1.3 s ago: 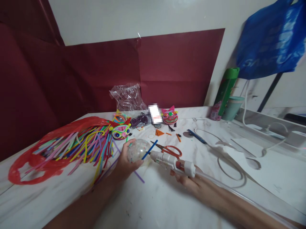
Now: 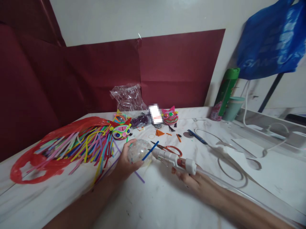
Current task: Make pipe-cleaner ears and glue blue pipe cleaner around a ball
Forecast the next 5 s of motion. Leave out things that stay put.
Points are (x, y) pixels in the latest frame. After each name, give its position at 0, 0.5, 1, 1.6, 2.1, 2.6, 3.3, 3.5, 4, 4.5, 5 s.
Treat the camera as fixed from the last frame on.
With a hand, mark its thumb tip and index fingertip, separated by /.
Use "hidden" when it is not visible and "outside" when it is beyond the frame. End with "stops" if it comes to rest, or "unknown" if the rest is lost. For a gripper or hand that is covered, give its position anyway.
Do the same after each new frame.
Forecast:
clear plastic ball: (140, 153) (140, 154) (138, 153) (138, 150) (140, 153) (144, 157) (146, 161) (146, 161) (146, 161) stops
white hot glue gun: (174, 160) (175, 159) (172, 163) (182, 139) (194, 138) stops
blue pipe cleaner piece: (150, 151) (150, 152) (148, 151) (144, 146) (150, 150) (154, 162) (153, 165) (152, 165) (153, 165) (150, 169) (150, 169)
left hand: (143, 161)/(136, 141) (143, 162)/(137, 142) (142, 161)/(135, 141) (140, 152)/(132, 138) (142, 158)/(136, 141) (145, 167)/(141, 144) (147, 172)/(144, 145) (148, 172)/(144, 144) (149, 168)/(145, 148) (144, 173)/(146, 148) (147, 171)/(146, 150)
right hand: (179, 170)/(174, 175) (179, 169)/(175, 175) (178, 173)/(174, 181) (188, 151)/(185, 147) (203, 144)/(201, 142) (154, 164)/(155, 161) (157, 158)/(159, 160) (156, 159)/(159, 160) (155, 162)/(157, 162) (155, 165)/(156, 166) (155, 166)/(157, 167)

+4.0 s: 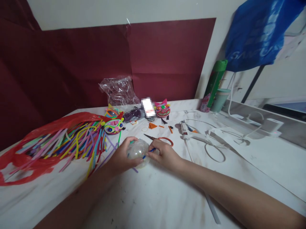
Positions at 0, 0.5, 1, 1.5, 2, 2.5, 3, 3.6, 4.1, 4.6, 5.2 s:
clear plastic ball: (139, 153) (137, 155) (137, 155) (136, 155) (136, 156) (132, 155) (133, 153) (132, 152) (134, 149) (131, 146) (133, 146)
white hot glue gun: (185, 129) (185, 129) (185, 129) (185, 129) (185, 129) (185, 129) (184, 128) (184, 127) (189, 119) (164, 145) (162, 150)
blue pipe cleaner piece: (145, 156) (143, 160) (142, 160) (136, 163) (141, 156) (133, 158) (131, 154) (131, 153) (135, 151) stops
left hand: (141, 159)/(137, 140) (136, 164)/(138, 141) (140, 162)/(139, 142) (138, 152)/(138, 141) (138, 160)/(136, 142) (132, 162)/(134, 142) (132, 157)/(133, 139) (132, 155)/(132, 139) (134, 153)/(130, 137) stops
right hand: (147, 154)/(149, 153) (147, 156)/(148, 157) (147, 157)/(149, 158) (147, 157)/(150, 158) (147, 151)/(150, 153) (154, 142)/(156, 142) (176, 119)/(176, 121) (191, 135)/(189, 134) (185, 125)/(182, 126) (167, 153)/(166, 158) (166, 159)/(165, 161)

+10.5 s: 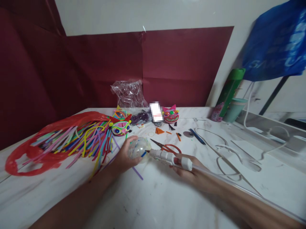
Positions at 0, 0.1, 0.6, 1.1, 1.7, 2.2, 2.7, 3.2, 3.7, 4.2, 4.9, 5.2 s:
right hand: (174, 167)/(173, 170) (173, 166)/(174, 170) (174, 170)/(176, 173) (175, 169)/(175, 171) (174, 169)/(176, 172) (175, 169)/(175, 171) (174, 169)/(180, 172) (174, 168)/(179, 172) (174, 168)/(179, 171) (175, 169)/(179, 172) (175, 166)/(180, 170) (175, 166)/(179, 169)

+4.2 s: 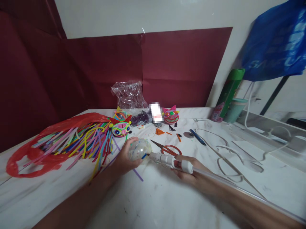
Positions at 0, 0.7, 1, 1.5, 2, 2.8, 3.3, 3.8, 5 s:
clear plastic ball: (141, 151) (141, 151) (140, 151) (140, 151) (140, 151) (146, 157) (147, 157) stops
white hot glue gun: (171, 161) (171, 158) (171, 158) (186, 136) (188, 142) stops
blue pipe cleaner piece: (144, 156) (144, 155) (144, 155) (143, 155) (143, 155) (150, 164) (150, 165) (146, 167) hidden
left hand: (141, 159)/(138, 139) (141, 158)/(138, 139) (141, 159)/(138, 139) (140, 158)/(138, 139) (139, 157)/(137, 138) (145, 166)/(145, 144) (145, 167)/(146, 145) (144, 158)/(145, 141) (150, 163)/(146, 143)
right hand: (175, 170)/(180, 173) (175, 167)/(180, 172) (175, 168)/(179, 171) (188, 144)/(188, 144) (194, 150)/(196, 149) (152, 167)/(151, 145) (153, 164)/(154, 145) stops

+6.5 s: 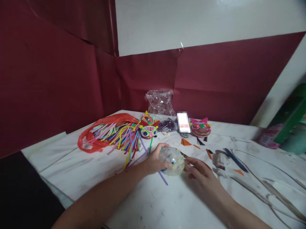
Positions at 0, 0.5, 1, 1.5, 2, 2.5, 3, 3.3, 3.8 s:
clear plastic ball: (172, 161) (135, 117) (113, 127) (105, 125) (108, 126) (120, 133) (122, 134) (119, 130) (163, 164)
blue pipe cleaner piece: (165, 169) (130, 124) (108, 136) (101, 134) (102, 135) (114, 140) (117, 140) (113, 138) (154, 168)
long blue pipe cleaner: hidden hidden hidden hidden hidden hidden (131, 131) (202, 107) (208, 138)
left hand: (172, 167)/(169, 148) (128, 116)/(127, 108) (105, 127)/(108, 122) (95, 124)/(100, 119) (98, 124)/(102, 119) (112, 130)/(116, 125) (116, 132)/(117, 126) (112, 127)/(116, 124) (159, 164)/(164, 146)
right hand: (186, 164)/(185, 160) (182, 154)/(187, 159) (132, 147)/(129, 151) (127, 140)/(123, 141) (125, 141)/(124, 143) (124, 152)/(124, 154) (142, 128)/(140, 129) (210, 101)/(206, 101) (181, 150)/(179, 152)

